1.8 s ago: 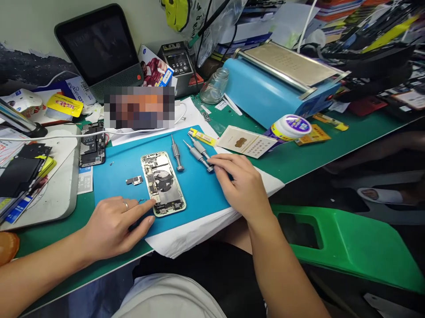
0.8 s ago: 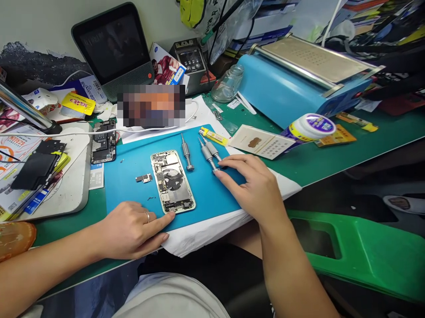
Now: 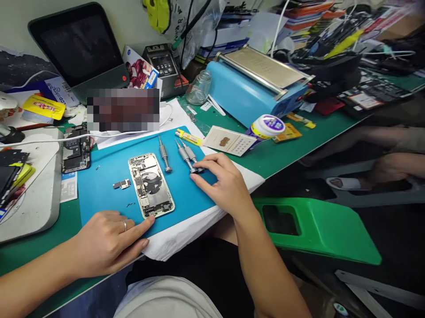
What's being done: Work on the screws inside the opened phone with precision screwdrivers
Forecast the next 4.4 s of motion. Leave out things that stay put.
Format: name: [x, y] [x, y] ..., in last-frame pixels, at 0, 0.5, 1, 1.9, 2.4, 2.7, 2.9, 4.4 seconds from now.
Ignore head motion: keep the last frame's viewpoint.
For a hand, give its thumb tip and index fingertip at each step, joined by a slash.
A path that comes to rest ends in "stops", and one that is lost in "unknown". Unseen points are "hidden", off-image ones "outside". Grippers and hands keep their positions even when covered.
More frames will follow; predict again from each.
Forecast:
gray precision screwdriver: [164, 155] [164, 155] [164, 155] [164, 162] [188, 173] [185, 169] [187, 167] [167, 203]
left hand: [146, 239]/[157, 221] [146, 239]/[158, 222] [147, 240]/[158, 222] [147, 244]/[155, 227] [146, 244]/[156, 225] [145, 244]/[157, 225] [147, 243]/[157, 225] [140, 225]/[147, 213]
right hand: [196, 173]/[193, 168] [203, 171]/[192, 168] [201, 172]/[193, 168] [170, 178]/[161, 176] [192, 170]/[183, 164] [181, 168]/[176, 150] [178, 168]/[186, 142] [163, 206]/[171, 183]

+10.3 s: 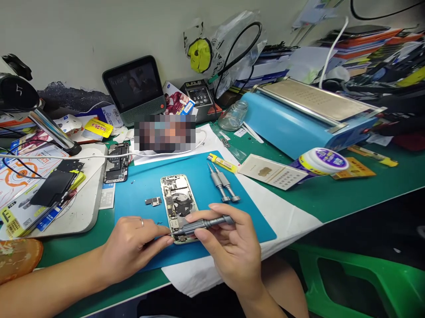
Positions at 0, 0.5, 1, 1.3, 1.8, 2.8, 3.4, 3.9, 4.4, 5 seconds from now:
gray precision screwdriver: [202, 224] [202, 223] [201, 224] [203, 223] [205, 223] [204, 223] [205, 222] [206, 222] [207, 222] [215, 213]
right hand: [197, 229]/[210, 208] [198, 227]/[211, 207] [196, 228]/[210, 208] [199, 226]/[213, 207] [201, 225]/[215, 206] [199, 226]/[214, 207] [201, 225]/[216, 207] [200, 225]/[216, 207] [201, 225]/[218, 208] [206, 219]/[227, 188]

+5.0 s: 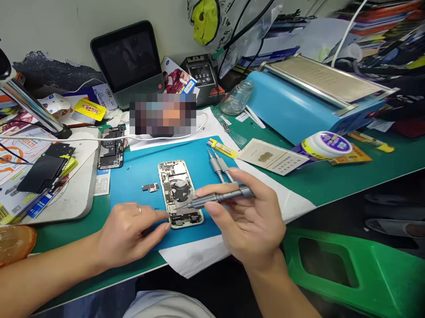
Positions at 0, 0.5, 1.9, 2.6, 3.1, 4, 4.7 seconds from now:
gray precision screwdriver: [214, 198] [201, 202] [186, 213] stops
left hand: [168, 224]/[171, 220] [172, 233]/[174, 210] [172, 233]/[171, 216] stops
right hand: [204, 203]/[229, 171] [192, 211]/[209, 188] [184, 218]/[189, 210] [184, 217]/[188, 205] [188, 217]/[184, 209] [187, 218]/[186, 208] [191, 220]/[184, 207]

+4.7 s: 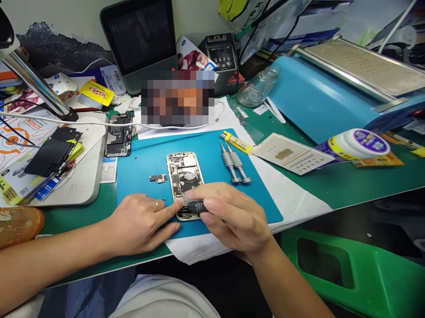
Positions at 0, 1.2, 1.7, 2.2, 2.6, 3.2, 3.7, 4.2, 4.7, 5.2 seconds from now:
gray precision screwdriver: [197, 206] [194, 200] stops
right hand: [202, 212]/[202, 199] [202, 213]/[188, 208] [207, 209]/[194, 207] [205, 216]/[191, 209] [205, 211]/[194, 207] [205, 211]/[197, 206] [204, 214]/[196, 204] [205, 210]/[195, 205] stops

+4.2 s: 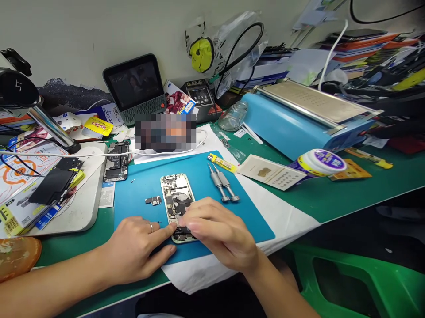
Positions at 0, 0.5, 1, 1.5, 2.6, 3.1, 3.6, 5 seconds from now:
right hand: [196, 232]/[184, 227] [195, 233]/[182, 229] [192, 235]/[181, 228] [196, 233]/[185, 221] [193, 232]/[183, 221] [193, 229]/[185, 218] [193, 231]/[184, 219] [190, 233]/[182, 224]

